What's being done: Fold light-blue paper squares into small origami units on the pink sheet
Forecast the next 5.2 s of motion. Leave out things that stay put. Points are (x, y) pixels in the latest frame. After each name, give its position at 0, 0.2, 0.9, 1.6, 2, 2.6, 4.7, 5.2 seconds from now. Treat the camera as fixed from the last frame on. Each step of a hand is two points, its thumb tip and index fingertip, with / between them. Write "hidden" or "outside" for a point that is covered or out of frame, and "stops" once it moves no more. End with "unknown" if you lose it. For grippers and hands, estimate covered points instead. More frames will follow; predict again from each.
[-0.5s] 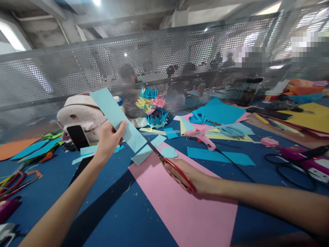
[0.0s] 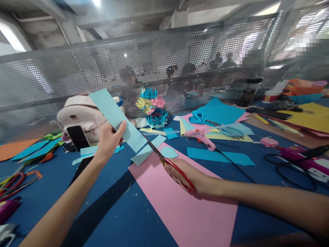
light-blue folded paper strip: (118, 121) (118, 121) (120, 122) (122, 123) (123, 123) (124, 125) (145, 148) (144, 149)
red-handled scissors: (170, 165) (170, 165) (170, 166) (170, 166) (170, 166) (170, 165) (232, 147) (232, 147)
left hand: (127, 123)/(121, 136) (126, 123)/(122, 135) (127, 123)/(123, 135) (128, 124)/(123, 137) (129, 124)/(124, 137) (130, 125)/(126, 135) (150, 149)/(155, 145) (150, 150)/(151, 140)
right hand: (164, 173)/(178, 174) (163, 168)/(178, 172) (163, 168)/(175, 173) (165, 172)/(175, 176) (169, 186)/(176, 177) (164, 175)/(176, 173) unknown

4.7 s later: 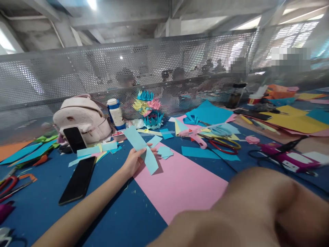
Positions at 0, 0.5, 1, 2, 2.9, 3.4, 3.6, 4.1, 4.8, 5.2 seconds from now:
light-blue folded paper strip: (142, 148) (142, 148) (140, 144) (157, 156) (160, 153) (160, 157) (158, 156) (160, 155) stops

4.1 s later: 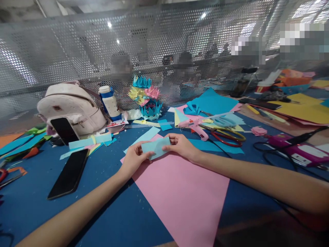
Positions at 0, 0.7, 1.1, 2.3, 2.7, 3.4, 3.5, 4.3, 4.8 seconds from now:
left hand: (155, 151)/(153, 144) (155, 150)/(155, 145) (156, 149)/(155, 148) (152, 147)/(150, 153) (152, 147)/(149, 153) (152, 145)/(150, 150) (151, 145)/(150, 150) (151, 144)/(151, 149) (150, 144)/(149, 152)
right hand: (161, 149)/(163, 143) (162, 148)/(166, 144) (161, 147)/(166, 144) (165, 136)/(166, 140) (165, 135)/(168, 139) (163, 138)/(169, 142) (163, 138)/(169, 143) (164, 139)/(175, 153) (166, 136)/(170, 148)

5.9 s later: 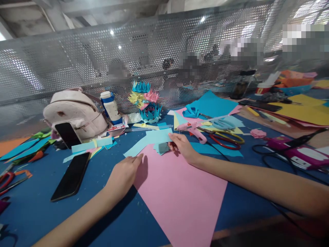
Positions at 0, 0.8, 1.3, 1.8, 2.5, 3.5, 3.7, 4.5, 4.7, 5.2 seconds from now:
light-blue folded paper strip: (159, 136) (159, 136) (158, 136) (158, 137) (158, 137) (157, 145) (155, 149) (162, 153) (159, 160) (151, 155)
left hand: (136, 164)/(143, 156) (174, 200)/(172, 168) outside/(207, 197) unknown
right hand: (167, 133)/(170, 144) (167, 133)/(170, 144) (167, 134)/(170, 145) (167, 134)/(169, 145) (166, 133)/(169, 145) (162, 141)/(165, 154) (165, 137)/(160, 145) (162, 149)/(167, 159) (165, 142)/(165, 158) (155, 145)/(151, 145)

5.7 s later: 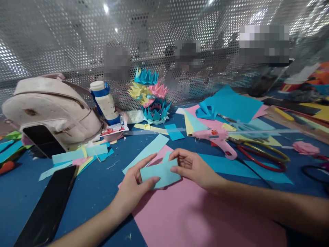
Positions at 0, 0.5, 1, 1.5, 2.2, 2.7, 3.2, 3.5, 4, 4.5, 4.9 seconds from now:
light-blue folded paper strip: (160, 173) (161, 171) (160, 171) (160, 166) (160, 168) (161, 167) (162, 168) (162, 169) (158, 164) (156, 163) (161, 172)
left hand: (162, 178)/(157, 154) (161, 172)/(162, 163) (157, 172)/(160, 169) (152, 165)/(156, 170) (151, 164)/(156, 171) (150, 163)/(152, 172) (152, 166)/(154, 175) (151, 165)/(153, 175) (145, 162)/(144, 175) (146, 163)/(146, 164) (149, 166)/(145, 164)
right hand: (170, 168)/(171, 162) (169, 166)/(173, 161) (169, 174)/(172, 165) (171, 164)/(175, 160) (169, 168)/(173, 164) (172, 159)/(179, 166) (174, 157)/(179, 163) (175, 156)/(181, 163) (171, 164)/(178, 168) (172, 168)/(179, 171) (176, 173)/(172, 170)

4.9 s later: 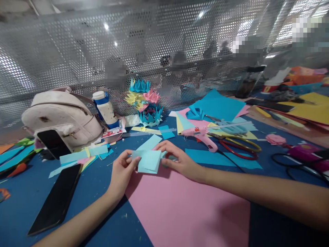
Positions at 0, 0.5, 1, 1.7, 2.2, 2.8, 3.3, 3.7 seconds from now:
light-blue folded paper strip: (150, 161) (160, 183) (163, 202) (160, 196) (162, 197) (162, 198) (157, 191) (157, 190)
left hand: (141, 157)/(138, 156) (147, 162)/(148, 155) (160, 193)/(155, 196) (156, 185)/(157, 187) (158, 186)/(156, 187) (158, 185)/(151, 193) (150, 178)/(138, 189) (148, 176)/(138, 187)
right hand: (160, 159)/(158, 158) (159, 177)/(160, 179) (160, 191)/(166, 195) (161, 186)/(165, 190) (161, 186)/(165, 192) (160, 184)/(163, 191) (156, 175)/(166, 181) (156, 173)/(167, 178)

